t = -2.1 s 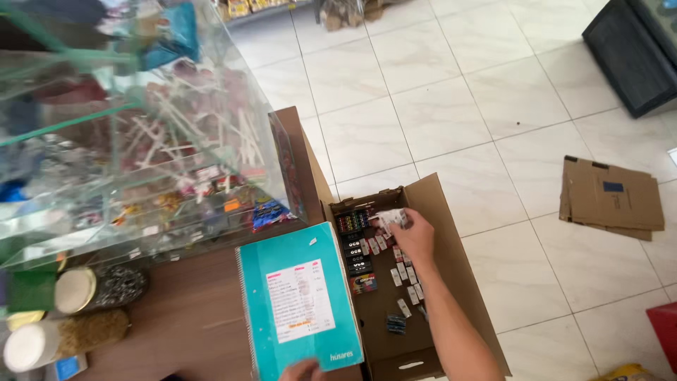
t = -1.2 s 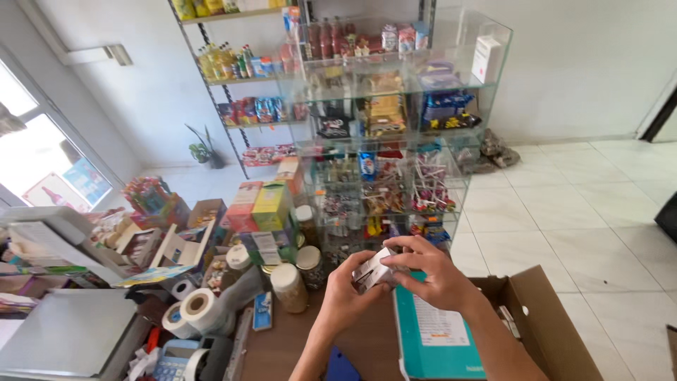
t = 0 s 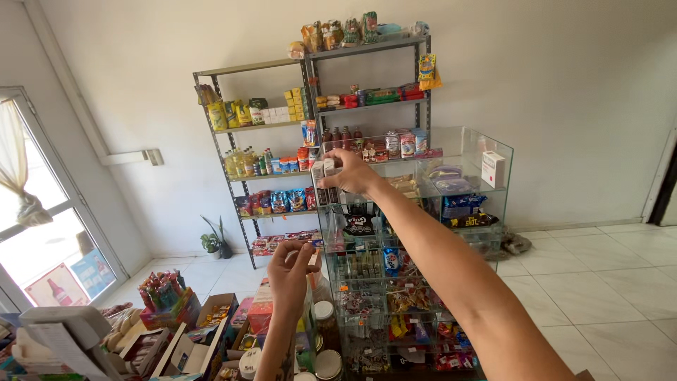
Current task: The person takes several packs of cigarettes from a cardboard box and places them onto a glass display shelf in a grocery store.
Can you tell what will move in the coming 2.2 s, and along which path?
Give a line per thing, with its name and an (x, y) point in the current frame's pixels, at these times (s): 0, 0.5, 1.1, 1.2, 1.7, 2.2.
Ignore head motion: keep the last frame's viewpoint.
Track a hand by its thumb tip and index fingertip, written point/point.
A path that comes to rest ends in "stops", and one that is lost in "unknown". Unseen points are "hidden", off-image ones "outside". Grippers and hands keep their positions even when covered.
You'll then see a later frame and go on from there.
small flat white box with red dot: (493, 168) (493, 168) (493, 168) (493, 168) (479, 171) (413, 341)
left hand: (309, 246)/(307, 248) (314, 251)/(311, 255) (323, 284)/(320, 290) (334, 331)/(330, 331) (372, 369)/(367, 367) outside
right hand: (317, 189)/(322, 161) (316, 195)/(323, 169) (332, 195)/(347, 157) (380, 187)/(386, 170) (480, 177)/(483, 160) (421, 338)/(419, 323)

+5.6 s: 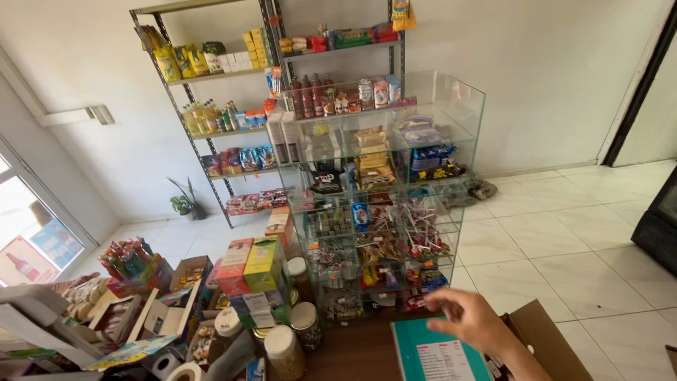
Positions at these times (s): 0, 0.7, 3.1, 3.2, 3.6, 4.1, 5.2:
second bunch of white and red cigarette packs: hidden hidden (501, 336) (510, 327) (545, 339) (485, 320) (329, 126)
right hand: (429, 325)/(425, 301) outside (498, 350)/(496, 346) (508, 345)/(506, 338) (532, 344)/(524, 330) (484, 337)/(459, 295) (316, 123)/(320, 100)

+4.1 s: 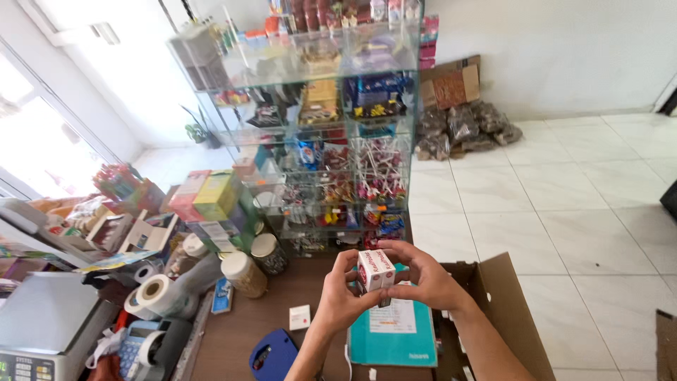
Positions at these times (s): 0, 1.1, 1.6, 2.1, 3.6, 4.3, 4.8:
second bunch of white and red cigarette packs: (376, 272) (242, 44) (222, 41) (218, 40) (223, 44) (196, 27) hidden
left hand: (386, 291)/(367, 258) (248, 231)/(240, 212) (253, 223)/(245, 206) (252, 226)/(246, 212) (213, 80)/(199, 66) (282, 193)/(283, 188) (397, 319)/(400, 313)
right hand: (386, 286)/(378, 243) (228, 40)/(247, 11) (231, 56)/(227, 28) (235, 56)/(221, 43) (243, 54)/(233, 58) (309, 170)/(296, 166) (474, 326)/(468, 323)

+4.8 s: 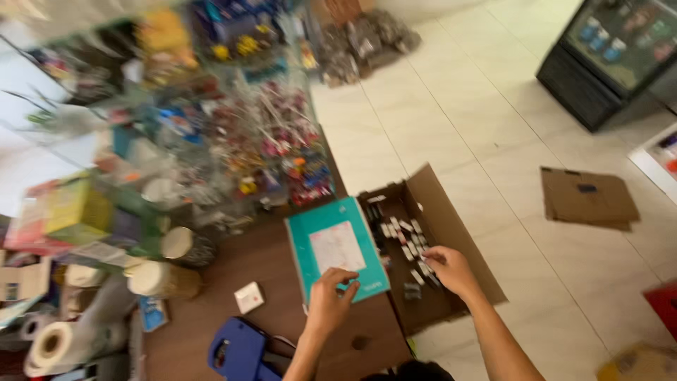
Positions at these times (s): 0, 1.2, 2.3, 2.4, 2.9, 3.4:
bunch of dark blue cigarette packs: (413, 290) (415, 290) (425, 267) (425, 266) (417, 262) (388, 252)
left hand: (356, 284)/(358, 277) (401, 320)/(403, 315) (430, 284)/(413, 254) (430, 283)/(414, 255) (412, 273)/(405, 263) (373, 261)/(368, 258)
right hand: (426, 260)/(419, 257) (420, 301)/(416, 282) (438, 267)/(427, 252) (437, 265)/(427, 250) (421, 272)/(414, 251) (389, 265)/(379, 237)

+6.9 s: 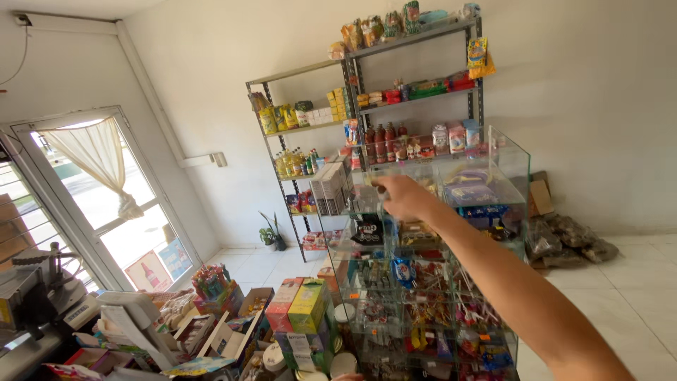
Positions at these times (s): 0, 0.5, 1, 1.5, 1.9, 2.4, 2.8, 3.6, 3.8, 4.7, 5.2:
right hand: (387, 205)/(373, 189) outside outside outside outside outside outside outside outside outside outside

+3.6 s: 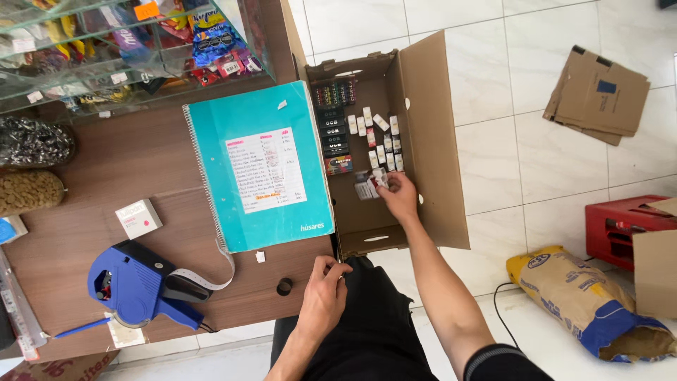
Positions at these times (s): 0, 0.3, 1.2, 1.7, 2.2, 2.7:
bunch of white and maroon cigarette packs: (372, 184) (382, 205) (265, 218) (226, 234) outside outside
left hand: (338, 280)/(349, 269) (353, 272)/(349, 250) (197, 223)/(220, 204) (165, 228)/(180, 221) (18, 317)/outside outside
right hand: (379, 187)/(386, 177) (390, 200)/(384, 181) (324, 195)/(316, 161) (261, 210)/(227, 186) (36, 272)/(14, 153) outside

